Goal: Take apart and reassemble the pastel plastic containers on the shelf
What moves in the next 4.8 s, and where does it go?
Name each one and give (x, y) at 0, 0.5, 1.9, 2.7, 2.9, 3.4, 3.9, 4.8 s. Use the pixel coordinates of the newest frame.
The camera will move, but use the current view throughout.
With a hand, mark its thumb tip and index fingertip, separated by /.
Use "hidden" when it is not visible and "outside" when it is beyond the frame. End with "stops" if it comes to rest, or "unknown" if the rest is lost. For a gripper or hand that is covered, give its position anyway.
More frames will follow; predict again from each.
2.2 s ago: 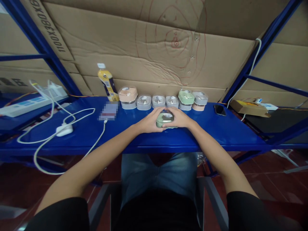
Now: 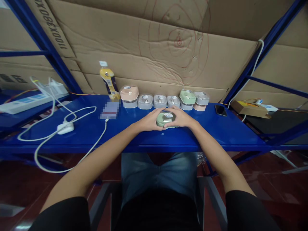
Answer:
green plastic container: (166, 120) (169, 91) (175, 96) stops
grey plastic container: (145, 102) (145, 102) (147, 101) (167, 118) (168, 120) (157, 112) (166, 118) (165, 120)
clear plastic lid: (167, 117) (168, 88) hidden hidden hidden hidden hidden hidden
clear plastic lid: hidden hidden hidden (167, 115) (175, 106) (184, 107) (170, 112) (167, 116)
left hand: (165, 130)/(167, 109) (173, 97)/(163, 88) (153, 105)/(149, 98) (167, 128)/(167, 107) (166, 128)/(167, 112) (156, 116)/(155, 113) (165, 126)/(163, 107) (165, 130)/(164, 111)
right hand: (163, 127)/(162, 110) (197, 90)/(187, 91) (190, 93)/(185, 100) (163, 124)/(164, 109) (171, 110)/(172, 104) (178, 110)/(180, 106) (168, 120)/(167, 106) (162, 130)/(159, 112)

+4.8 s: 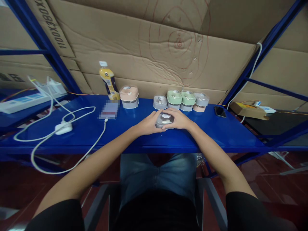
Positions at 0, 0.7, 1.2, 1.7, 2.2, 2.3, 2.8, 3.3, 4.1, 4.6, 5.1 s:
grey plastic container: (165, 121) (147, 103) stops
peach plastic container: (129, 93) (129, 93) (131, 93) (167, 115) (168, 120) (168, 119) (156, 112) (166, 118) (168, 120) (165, 114) (153, 92)
clear plastic lid: hidden hidden hidden (166, 111) (182, 107) (184, 107) (185, 114) (170, 113) (168, 117) (165, 111) hidden
left hand: (165, 131)/(164, 112) (147, 110)/(141, 103) (142, 92)/(125, 88) (166, 125)/(165, 103) (163, 128)/(169, 117) (163, 127)/(169, 120) (154, 115)/(152, 116) (166, 126)/(163, 110) (168, 132)/(167, 109) (163, 123)/(163, 106) (157, 100)/(146, 89)
right hand: (161, 131)/(159, 113) (161, 117)/(161, 113) (162, 118)/(162, 114) (164, 125)/(165, 101) (175, 112)/(177, 106) (177, 110)/(180, 106) (181, 119)/(183, 112) (167, 122)/(165, 107) (163, 127)/(162, 116) (169, 110)/(167, 103) (185, 96)/(178, 98)

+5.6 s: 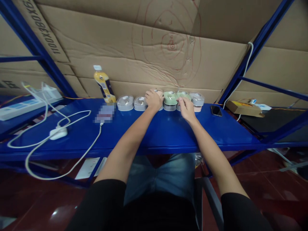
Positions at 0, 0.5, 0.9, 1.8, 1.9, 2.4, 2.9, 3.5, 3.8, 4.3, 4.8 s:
grey plastic container: (125, 103) (125, 103) (125, 102) (153, 121) (160, 121) (165, 124) (165, 122) (159, 115) (166, 123) (164, 122) (152, 99)
clear plastic lid: hidden hidden hidden (154, 118) (162, 118) (165, 117) (182, 107) (180, 108) (168, 116) (165, 119) (152, 97)
left hand: (162, 98)/(152, 93) (139, 92)/(133, 91) (134, 106)/(125, 99) (152, 132)/(151, 120) (156, 132)/(160, 119) (163, 133)/(161, 110) (165, 129)/(167, 123) (160, 122)/(159, 111) (166, 133)/(164, 110) (166, 132)/(165, 113) (155, 108)/(143, 96)
right hand: (179, 97)/(175, 103) (179, 97)/(175, 103) (172, 102)/(172, 107) (160, 124)/(159, 110) (160, 131)/(156, 112) (164, 121)/(164, 113) (176, 106)/(177, 105) (175, 114)/(178, 106) (167, 124)/(165, 111) (162, 131)/(160, 114) (188, 95)/(187, 95)

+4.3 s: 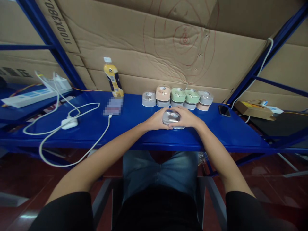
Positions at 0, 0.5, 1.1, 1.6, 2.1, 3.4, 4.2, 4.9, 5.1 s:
green plastic container: (178, 95) (178, 95) (178, 95) (171, 94) (167, 94) stops
grey plastic container: (149, 99) (149, 99) (149, 99) (144, 102) (138, 101) stops
peach plastic container: (163, 93) (163, 93) (163, 93) (157, 93) (152, 92) stops
grey plastic container: (172, 119) (161, 95) (150, 91) (142, 90) (137, 90) stops
grey plastic container: (205, 98) (205, 98) (204, 98) (198, 97) (194, 96) (169, 116) (171, 116) (158, 110) (162, 110)
peach plastic container: (203, 107) (203, 107) (203, 107) (199, 107) (195, 104) stops
green plastic container: (192, 96) (192, 96) (192, 96) (186, 96) (181, 95) stops
grey plastic container: (163, 103) (163, 103) (163, 103) (157, 103) (152, 102) stops
grey plastic container: (177, 105) (177, 105) (177, 105) (170, 104) (167, 104) stops
grey plastic container: (190, 106) (190, 106) (190, 106) (185, 106) (180, 105) stops
clear plastic lid: (172, 116) (161, 92) hidden hidden hidden hidden hidden hidden hidden
clear plastic lid: hidden hidden hidden hidden hidden (169, 112) (178, 114) (186, 115) (186, 110)
left hand: (173, 129)/(172, 110) (163, 104)/(151, 91) (152, 87)/(144, 86) (142, 88)/(135, 89) (137, 87)/(128, 86) (165, 124)/(167, 106) (168, 122)/(170, 118) (157, 116)/(153, 111) (160, 117)/(158, 108)
right hand: (169, 127)/(167, 111) (197, 93)/(196, 93) (209, 95)/(209, 95) (200, 94)/(201, 94) (188, 102)/(197, 91) (174, 126)/(167, 108) unknown

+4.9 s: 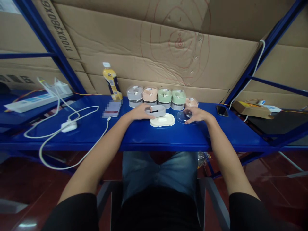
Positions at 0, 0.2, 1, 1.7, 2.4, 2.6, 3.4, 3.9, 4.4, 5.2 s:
grey plastic container: (155, 111) (159, 111) (170, 119) (167, 116) (205, 103) (202, 104) stops
peach plastic container: (191, 103) (191, 103) (191, 103) (191, 103) (191, 103) (191, 103) (193, 113) (170, 117) (166, 117) (165, 113)
clear plastic lid: (184, 116) (184, 111) (172, 116) (169, 114) hidden hidden hidden hidden hidden hidden
clear plastic lid: hidden hidden hidden hidden hidden hidden hidden (172, 115) (182, 105) (185, 106)
left hand: (155, 118)/(152, 113) (158, 119)/(156, 110) (170, 131)/(169, 105) (168, 128)/(165, 105) (164, 115)/(161, 102) (164, 116)/(162, 104) (164, 116)/(161, 106) (167, 128)/(167, 107) (167, 125)/(169, 116) (164, 119)/(164, 108)
right hand: (185, 124)/(182, 113) (182, 118)/(181, 107) (168, 126)/(164, 111) (171, 129)/(166, 109) (200, 107)/(212, 103) (199, 106)/(211, 102) (188, 106)/(196, 105) (169, 125)/(169, 108) (177, 111)/(179, 103) (179, 113)/(180, 101)

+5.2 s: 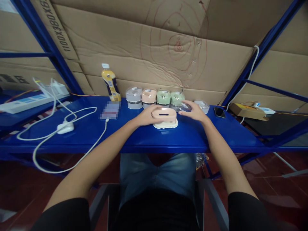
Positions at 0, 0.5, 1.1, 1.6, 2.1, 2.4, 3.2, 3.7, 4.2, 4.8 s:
peach plastic container: (165, 115) (169, 119) (168, 121) (167, 120) (190, 119) (190, 110) (189, 105) stops
green plastic container: (178, 98) (178, 98) (178, 98) (178, 98) (178, 98) (178, 98) (177, 98) (166, 116) (167, 119) (160, 111)
clear plastic lid: (183, 107) (170, 116) (168, 118) (168, 117) hidden hidden hidden hidden hidden hidden
clear plastic lid: hidden hidden hidden hidden hidden hidden hidden (166, 112) (167, 114) (180, 105)
left hand: (164, 121)/(163, 109) (168, 130)/(167, 107) (168, 132)/(169, 111) (166, 131)/(166, 111) (165, 125)/(165, 114) (165, 124)/(165, 114) (165, 124)/(165, 115) (164, 121)/(162, 104) (166, 129)/(166, 107) (160, 115)/(158, 115)
right hand: (178, 114)/(179, 103) (166, 127)/(164, 111) (165, 127)/(164, 112) (167, 130)/(164, 113) (191, 127)/(197, 119) (193, 115)/(196, 111) (174, 100)/(182, 94) (175, 120)/(169, 106) (165, 125)/(163, 109) (177, 111)/(178, 103)

